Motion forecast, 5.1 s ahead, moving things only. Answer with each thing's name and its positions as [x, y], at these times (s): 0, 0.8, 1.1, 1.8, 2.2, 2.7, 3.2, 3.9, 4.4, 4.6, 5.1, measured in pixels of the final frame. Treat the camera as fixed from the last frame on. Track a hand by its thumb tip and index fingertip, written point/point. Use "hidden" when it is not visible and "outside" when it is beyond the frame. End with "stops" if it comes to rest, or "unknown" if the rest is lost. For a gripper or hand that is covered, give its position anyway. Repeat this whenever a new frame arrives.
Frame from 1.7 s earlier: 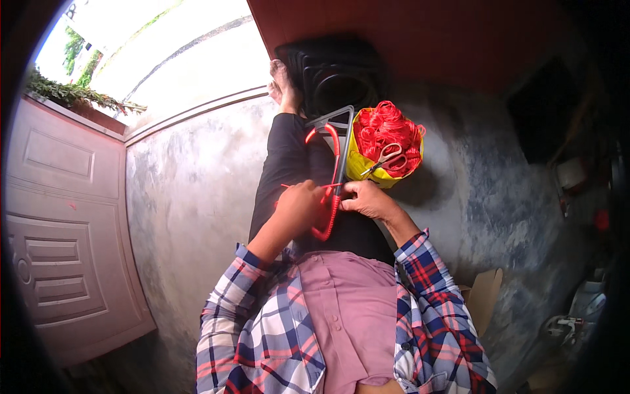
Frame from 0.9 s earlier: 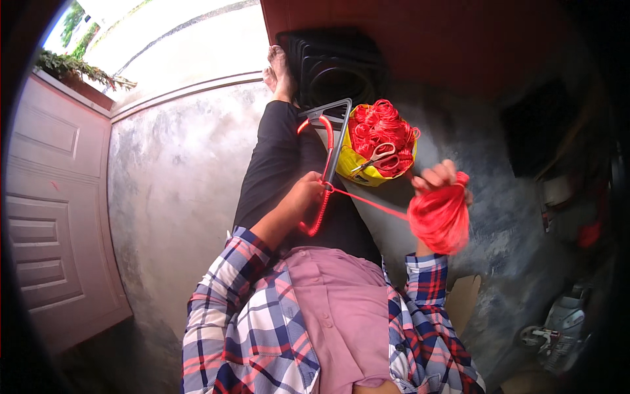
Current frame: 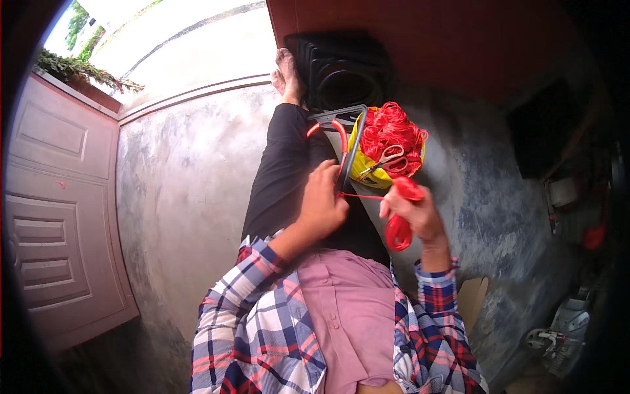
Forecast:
red cord bundle: [402, 214] [331, 203] [315, 193] [418, 198] [374, 208] [375, 222] [364, 197] [323, 198] [422, 190] [482, 213] [382, 208]
left hand: [338, 196]/[338, 173] [324, 193]/[316, 202] [309, 178]/[303, 179] [328, 182]/[328, 173] [333, 185]/[335, 184] [331, 188]/[332, 185] [364, 202]/[364, 190] [307, 204]/[308, 197] [332, 190]/[334, 187] stops
right hand: [392, 195]/[395, 206] [341, 208]/[338, 200] [334, 201]/[338, 188] [417, 181]/[412, 173] [363, 192]/[367, 199] [368, 205]/[368, 209] [385, 201]/[352, 182] [333, 208]/[331, 194] [453, 189]/[452, 180] [496, 193]/[491, 188] [370, 200]/[372, 197]

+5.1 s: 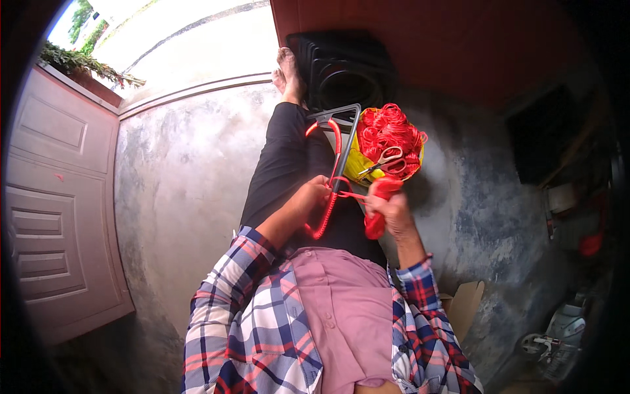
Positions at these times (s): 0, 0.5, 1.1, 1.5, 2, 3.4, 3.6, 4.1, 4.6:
red cord bundle: [379, 207] [410, 238] [328, 197] [332, 201] [433, 195] [348, 211] [304, 175] [299, 203] [353, 190]
left hand: [330, 191]/[333, 189] [334, 190]/[334, 181] [322, 191]/[313, 198] [328, 172]/[324, 170] [318, 192]/[320, 170] [354, 217]/[359, 196] [304, 178]/[313, 164] [315, 205]/[315, 192] [318, 190]/[319, 182]
right hand: [367, 199]/[370, 197] [417, 228]/[419, 216] [330, 206]/[332, 193] [345, 203]/[352, 171] [440, 181]/[433, 175] [363, 214]/[341, 203] [379, 172]/[361, 176] [332, 215]/[328, 195] [362, 197]/[364, 184]

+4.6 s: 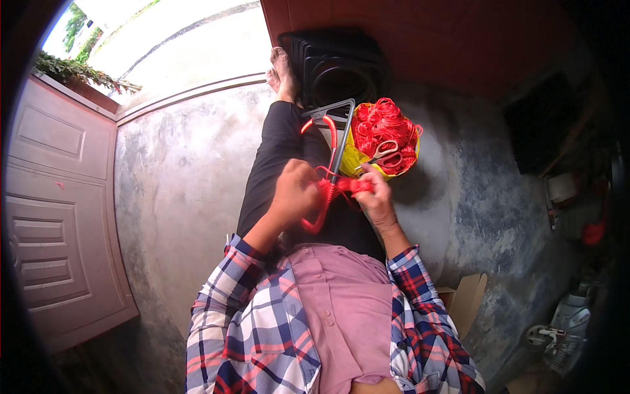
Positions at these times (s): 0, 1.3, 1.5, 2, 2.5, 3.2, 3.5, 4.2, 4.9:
black square frame with red-wrapped ring: [327, 163] [327, 137] [297, 133] [240, 207] [238, 198] [241, 202] [240, 203] [243, 205] [245, 204]
red cord bundle: [349, 186] [426, 232] [441, 216] [345, 232] [318, 222] [326, 223] [360, 215] [315, 240] [333, 189]
left hand: [314, 187]/[315, 179] [376, 189]/[355, 167] [365, 175]/[341, 159] [296, 214]/[294, 214] [289, 200]/[288, 210] [300, 216]/[295, 226] [293, 217]/[292, 223] [294, 253]/[296, 232] [278, 225]/[280, 211]
right hand: [360, 193]/[361, 180] [426, 222]/[430, 212] [447, 201]/[447, 194] [336, 224]/[331, 226] [300, 217]/[298, 221] [309, 216]/[311, 224] [357, 194]/[354, 193] [320, 245]/[306, 234] [338, 184]/[330, 179]

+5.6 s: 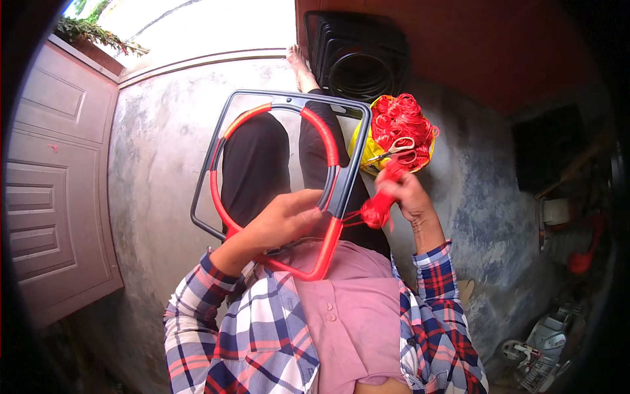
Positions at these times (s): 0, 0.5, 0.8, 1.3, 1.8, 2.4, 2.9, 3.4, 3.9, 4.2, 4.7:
black square frame with red-wrapped ring: [276, 175] [256, 180] [262, 179] [259, 180] [260, 179] [261, 180] [263, 180] [258, 179] [251, 183] stops
red cord bundle: [383, 197] [388, 211] [372, 213] [410, 201] [324, 172] [280, 193] [286, 216] [335, 201] [460, 206] [393, 206] [381, 211]
left hand: [320, 209]/[330, 195] [313, 210]/[314, 211] [317, 208]/[318, 212] [313, 201]/[309, 214] [284, 193]/[299, 203] [284, 214]/[297, 201] [305, 237]/[311, 208] [289, 223]/[300, 182] [322, 210]/[318, 210] [318, 210]/[318, 209] [315, 208]/[312, 208]
right hand: [383, 187]/[379, 182] [384, 189]/[374, 187] [352, 195]/[358, 207] [419, 175]/[410, 174] [345, 200]/[341, 180] [341, 196]/[338, 197] [319, 235]/[314, 215] [363, 194]/[364, 184] [484, 190]/[467, 179] [399, 193]/[387, 187] [380, 202]/[377, 195]

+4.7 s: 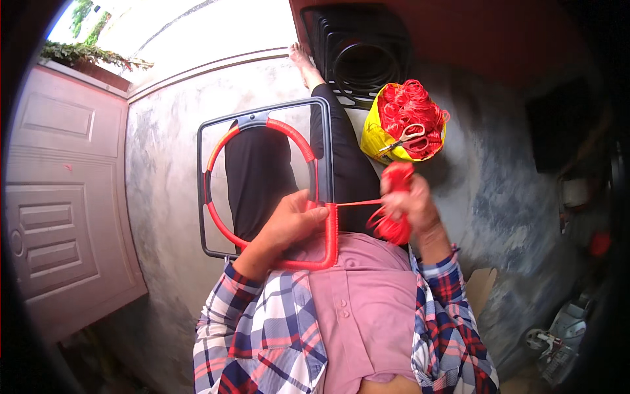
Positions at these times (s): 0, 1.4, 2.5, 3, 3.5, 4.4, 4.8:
red cord bundle: [395, 205] [317, 212] [449, 166] [371, 209] [406, 204] [330, 176] [300, 179]
left hand: [328, 205]/[326, 205] [305, 224]/[312, 213] [306, 211]/[307, 185] [330, 199]/[327, 209] [316, 196]/[324, 211] [304, 208]/[307, 186] [319, 209]/[324, 194]
right hand: [393, 196]/[390, 188] [324, 219]/[319, 191] [467, 151]/[462, 156] [356, 204]/[353, 200] [403, 186]/[403, 189] [336, 185]/[337, 157] [330, 212]/[338, 194]

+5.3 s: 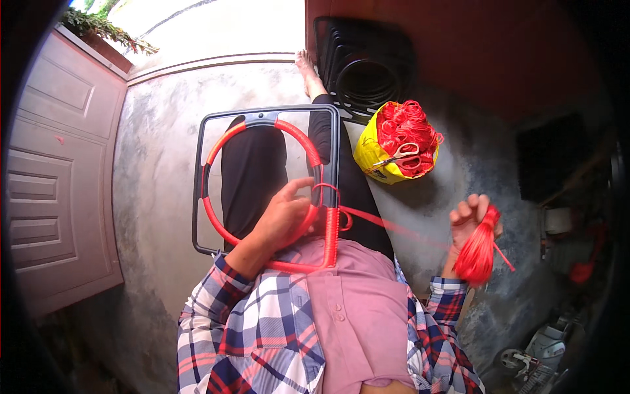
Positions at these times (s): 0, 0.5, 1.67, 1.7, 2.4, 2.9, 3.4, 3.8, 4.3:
red cord bundle: [478, 248] [376, 211] [357, 203] [353, 204] [343, 190] [389, 216] [353, 212] stops
left hand: [309, 199]/[316, 192] [313, 205]/[314, 199] [293, 177]/[319, 197] [297, 179]/[321, 198] [298, 200]/[310, 201] [306, 205]/[315, 192] [307, 211]/[317, 205] [309, 207]/[317, 205] [309, 211]/[310, 210]
right hand: [495, 221]/[477, 219] [360, 210]/[360, 204] [352, 211]/[351, 196] [346, 213]/[344, 197] [366, 203]/[361, 186] [388, 200]/[384, 201] [337, 202]/[329, 206] [331, 211]/[326, 214] [334, 203]/[331, 208]

